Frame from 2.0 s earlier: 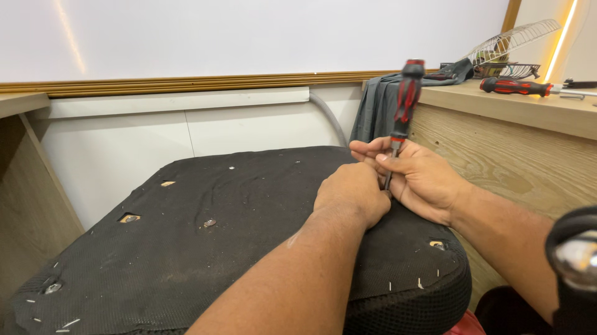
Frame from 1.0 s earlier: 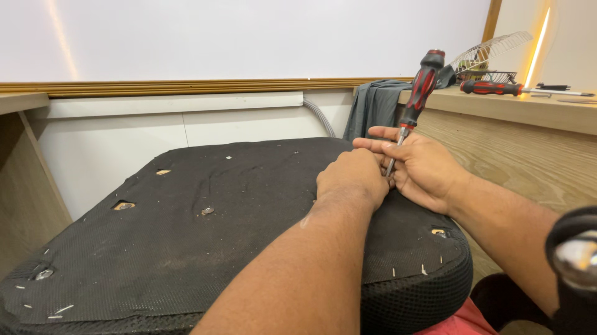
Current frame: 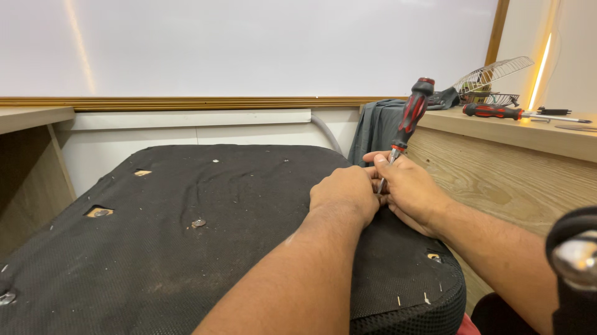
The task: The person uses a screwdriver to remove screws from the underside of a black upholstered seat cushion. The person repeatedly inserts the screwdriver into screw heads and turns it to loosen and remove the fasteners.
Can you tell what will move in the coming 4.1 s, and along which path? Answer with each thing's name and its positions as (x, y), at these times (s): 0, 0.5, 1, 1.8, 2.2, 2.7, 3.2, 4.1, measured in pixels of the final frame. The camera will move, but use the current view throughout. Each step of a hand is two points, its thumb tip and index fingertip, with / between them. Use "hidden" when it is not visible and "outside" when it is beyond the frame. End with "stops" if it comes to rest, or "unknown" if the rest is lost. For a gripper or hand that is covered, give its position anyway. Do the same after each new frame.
red and black screwdriver: (404, 132) (408, 127) (402, 128) (401, 129) (399, 130) (393, 131) (406, 135) (379, 133)
left hand: (381, 197)/(373, 188) (385, 197)/(370, 194) (380, 191)/(367, 188) (378, 206)/(372, 200) (383, 205)/(373, 198) (391, 193)/(380, 186) (383, 194)/(370, 193) (395, 195)/(375, 190)
right hand: (381, 157)/(365, 161) (382, 156)/(368, 160) (382, 153)/(372, 153) (386, 149)/(371, 159) (383, 159)/(377, 173) (383, 158)/(367, 171) (376, 160)/(365, 173) (373, 154)/(366, 162)

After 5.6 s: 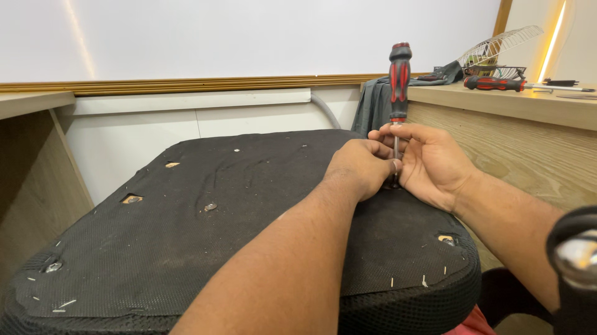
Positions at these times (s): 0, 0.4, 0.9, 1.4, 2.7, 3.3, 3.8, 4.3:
red and black screwdriver: (398, 110) (428, 111) (445, 120) (410, 111) (401, 110) (398, 110) (397, 111) (390, 111)
left hand: (401, 167)/(394, 163) (397, 187)/(398, 172) (401, 183)/(382, 174) (395, 184)/(395, 175) (383, 180)/(383, 179) (368, 188)/(366, 186) (368, 190)/(365, 188) (374, 192)/(374, 185)
right hand: (395, 127)/(383, 132) (402, 124)/(387, 132) (422, 120)/(407, 127) (392, 124)/(381, 131) (393, 139)/(377, 140) (396, 137)/(374, 138) (393, 142)/(381, 145) (395, 142)/(380, 143)

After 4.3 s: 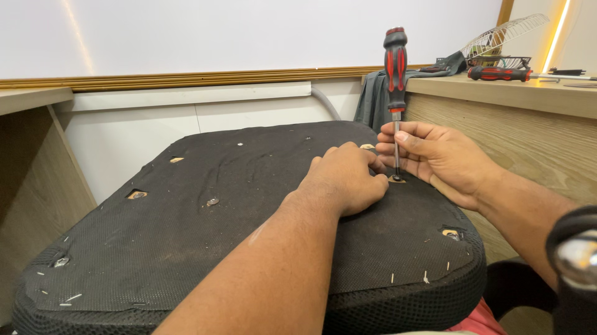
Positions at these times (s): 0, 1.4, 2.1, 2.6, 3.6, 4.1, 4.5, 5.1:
red and black screwdriver: (396, 100) (408, 103) (415, 102) (398, 103) (425, 102) (434, 104) (410, 100) (417, 100)
left hand: (379, 184)/(379, 177) (383, 180)/(384, 175) (378, 181)/(379, 173) (379, 182)/(380, 173) (390, 175)/(396, 170) (383, 180)/(390, 173) (407, 170)/(397, 172) (408, 159)/(402, 156)
right hand: (401, 133)/(385, 134) (404, 137)/(385, 132) (401, 136)/(386, 130) (400, 139)/(385, 137) (414, 135)/(399, 129) (418, 135)/(403, 130) (407, 135)/(388, 134) (399, 119)/(381, 135)

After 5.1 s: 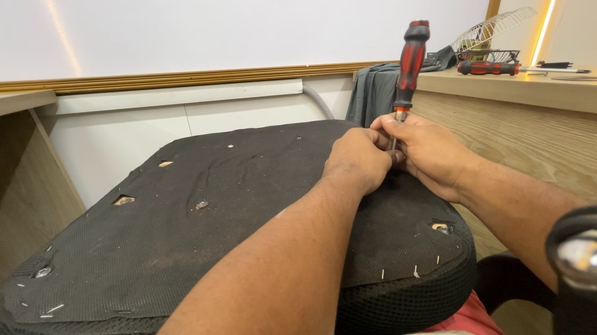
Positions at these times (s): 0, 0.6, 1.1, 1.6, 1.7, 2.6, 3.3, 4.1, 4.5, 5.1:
red and black screwdriver: (404, 97) (396, 96) (386, 95) (399, 95) (399, 95) (398, 94) (392, 94) (382, 96) (387, 94) (415, 94)
left hand: (397, 156)/(392, 153) (396, 155)/(385, 150) (398, 145)/(389, 137) (397, 150)/(394, 146) (396, 152)/(390, 150) (398, 153)/(389, 147) (396, 157)/(383, 145) (399, 158)/(387, 153) (399, 168)/(392, 159) (402, 173)/(387, 164)
right hand: (387, 117)/(370, 133) (385, 113)/(372, 121) (385, 111)/(370, 125) (387, 107)/(372, 125) (386, 106)/(372, 123) (387, 115)/(371, 128) (382, 118)/(367, 129) (382, 119)/(369, 129) (385, 117)/(373, 128) (393, 115)/(385, 124)

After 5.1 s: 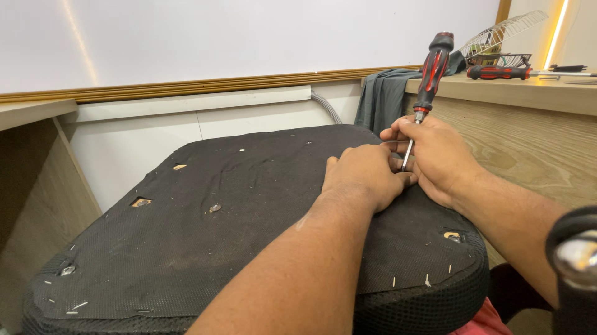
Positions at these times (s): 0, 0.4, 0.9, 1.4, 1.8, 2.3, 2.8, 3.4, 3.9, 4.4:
red and black screwdriver: (424, 100) (427, 105) (425, 106) (427, 106) (431, 108) (428, 108) (426, 109) (420, 116) (383, 127) (375, 126)
left hand: (412, 179)/(396, 170) (405, 182)/(398, 171) (408, 181)/(391, 175) (403, 181)/(399, 170) (401, 183)/(397, 172) (404, 175)/(393, 169) (407, 183)/(396, 176) (395, 187)/(387, 180) (398, 191)/(377, 169) (384, 201)/(378, 196)
right hand: (402, 121)/(394, 131) (406, 122)/(397, 130) (404, 123)/(395, 133) (405, 124)/(395, 132) (409, 122)/(398, 130) (404, 124)/(394, 134) (404, 126)/(394, 135) (396, 133)/(388, 139) (375, 145)/(366, 153) (372, 142)/(364, 151)

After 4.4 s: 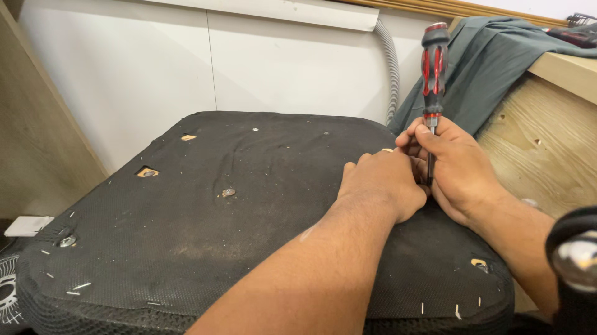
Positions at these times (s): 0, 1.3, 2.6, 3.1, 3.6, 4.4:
red and black screwdriver: (433, 105) (445, 85) (422, 86) (448, 90) (456, 94) (423, 103)
left hand: (419, 191)/(413, 183) (417, 175)/(420, 162) (414, 167)/(402, 147) (413, 171)/(404, 158) (413, 171)/(398, 162) (392, 184)/(391, 172)
right hand: (423, 123)/(411, 131) (429, 100)/(416, 110) (413, 125)/(405, 117) (416, 124)/(410, 108) (418, 126)/(412, 106) (401, 136)/(391, 119)

